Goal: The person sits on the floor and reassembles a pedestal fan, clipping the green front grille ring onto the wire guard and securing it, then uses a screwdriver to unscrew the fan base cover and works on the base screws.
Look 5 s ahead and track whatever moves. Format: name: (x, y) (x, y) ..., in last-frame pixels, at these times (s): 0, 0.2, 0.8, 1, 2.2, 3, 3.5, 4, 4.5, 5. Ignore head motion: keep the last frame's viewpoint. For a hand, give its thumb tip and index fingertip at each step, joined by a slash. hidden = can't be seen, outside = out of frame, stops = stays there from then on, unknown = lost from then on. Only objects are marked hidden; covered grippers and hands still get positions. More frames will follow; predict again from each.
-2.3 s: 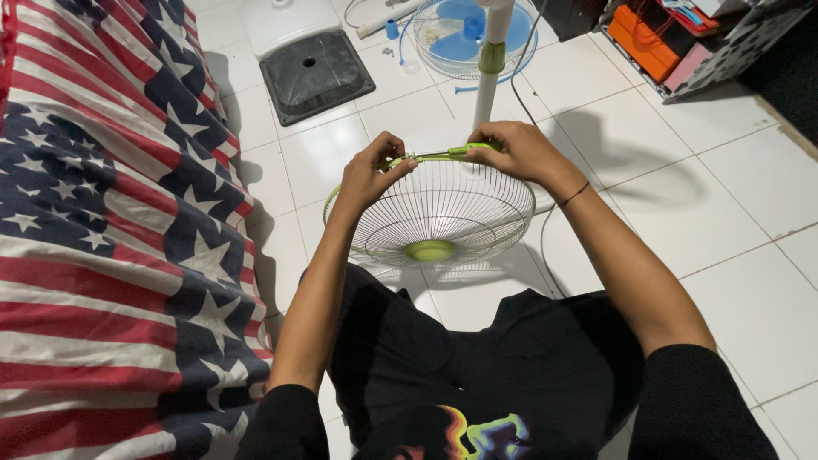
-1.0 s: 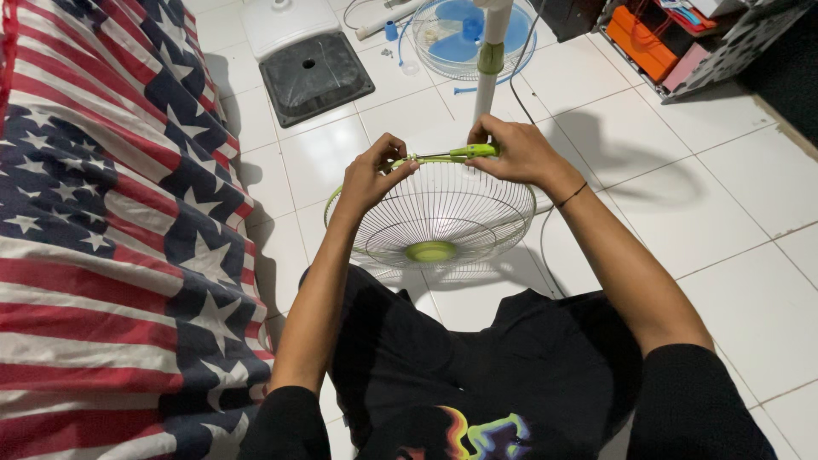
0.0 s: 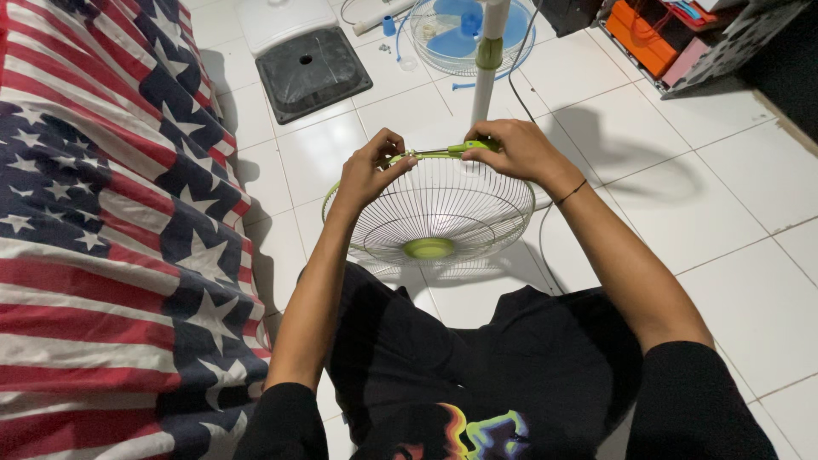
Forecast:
wire front fan grille with green rim: (428, 216) (428, 217) (426, 206) (428, 207) (427, 210) (418, 190) (405, 81) outside outside hidden
green-handled screwdriver: (460, 148) (460, 150) (532, 220) (514, 253) (547, 262) stops
left hand: (418, 162)/(400, 156) (418, 162)/(400, 156) (396, 146)/(386, 147) (397, 143)/(391, 147) (344, 158)/(346, 165) (303, 171)/(314, 186) (220, 26)/(240, 58) outside outside unknown
right hand: (464, 161)/(471, 148) (462, 157)/(468, 148) (524, 222)/(540, 220) (509, 260)/(522, 255) (509, 170)/(514, 184) (519, 147)/(513, 161) outside/(564, 14) outside outside unknown

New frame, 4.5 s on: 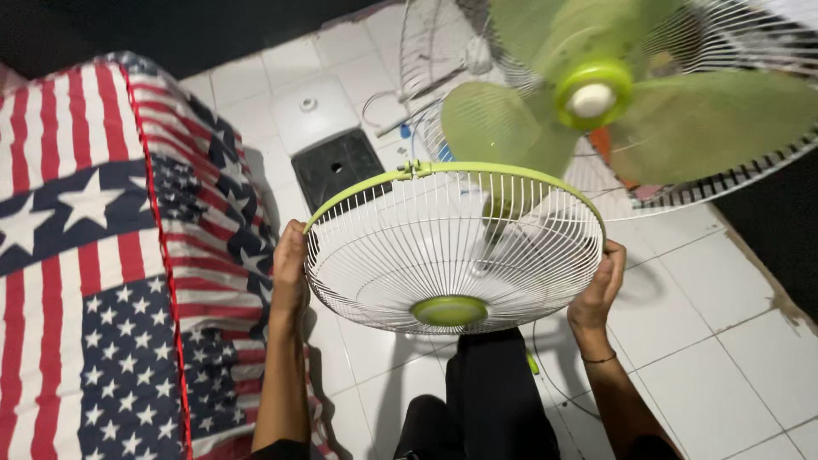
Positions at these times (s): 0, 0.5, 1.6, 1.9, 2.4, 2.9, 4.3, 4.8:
wire front fan grille with green rim: (452, 253) (575, 204) (648, 75) (655, 79) (646, 87) (647, 101) (561, 92) (561, 90)
left hand: (296, 231)/(306, 246) (347, 153)/(355, 175) outside/(412, 33) outside/(414, 37) (412, 5)/(414, 50) (412, 26)/(416, 54) (500, 224)/(497, 206) (506, 217)/(497, 201)
right hand: (608, 263)/(593, 246) outside/(789, 240) outside outside outside outside (575, 231)/(587, 211) (572, 233)/(588, 212)

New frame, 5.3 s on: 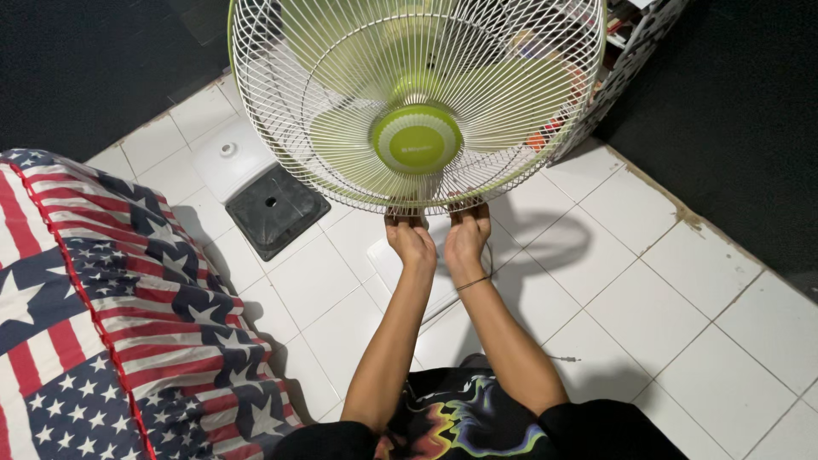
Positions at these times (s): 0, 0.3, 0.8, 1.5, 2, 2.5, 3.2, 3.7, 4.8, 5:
wire front fan grille with green rim: (417, 87) (421, 84) (415, 91) (414, 99) (418, 101) (442, 104) (447, 97) (442, 99) (399, 211) (399, 211)
pedestal fan with green blades: (415, 102) (415, 102) (415, 102) (415, 102) (415, 102) (427, 132) (431, 132) (435, 127) (407, 214) (407, 214)
left hand: (406, 210)/(394, 198) (407, 209)/(393, 200) (405, 220)/(398, 203) (294, 190)/(293, 176) (292, 193)/(293, 189) (254, 169)/(265, 155) (245, 139)/(248, 120) (263, 79)/(269, 54) (356, 259)/(355, 246) (383, 279)/(389, 272)
right hand: (461, 209)/(470, 189) (464, 208)/(474, 190) (465, 211)/(477, 187) (555, 173)/(562, 152) (564, 176)/(570, 164) (623, 150)/(615, 131) (646, 116)/(630, 99) (592, 164)/(609, 106) (492, 256)/(492, 252) (483, 287)/(484, 283)

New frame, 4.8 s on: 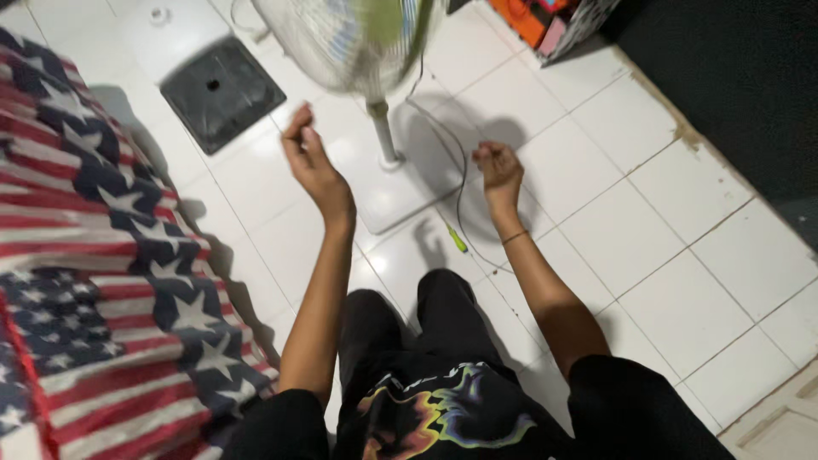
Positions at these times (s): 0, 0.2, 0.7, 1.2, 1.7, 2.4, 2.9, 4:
wire front fan grille with green rim: (330, 32) (330, 32) (330, 32) (330, 32) (330, 32) (330, 32) outside outside
green-handled screwdriver: (454, 235) (454, 235) (445, 202) (445, 213) (443, 183) hidden hidden hidden
left hand: (305, 125)/(305, 109) (346, 162)/(355, 157) (348, 196)/(357, 197) (352, 182)/(362, 183) (286, 140)/(289, 133) outside outside outside
right hand: (480, 149)/(480, 145) (465, 191)/(467, 186) (445, 235)/(441, 222) (450, 236)/(457, 222) (460, 201)/(451, 201) outside unknown

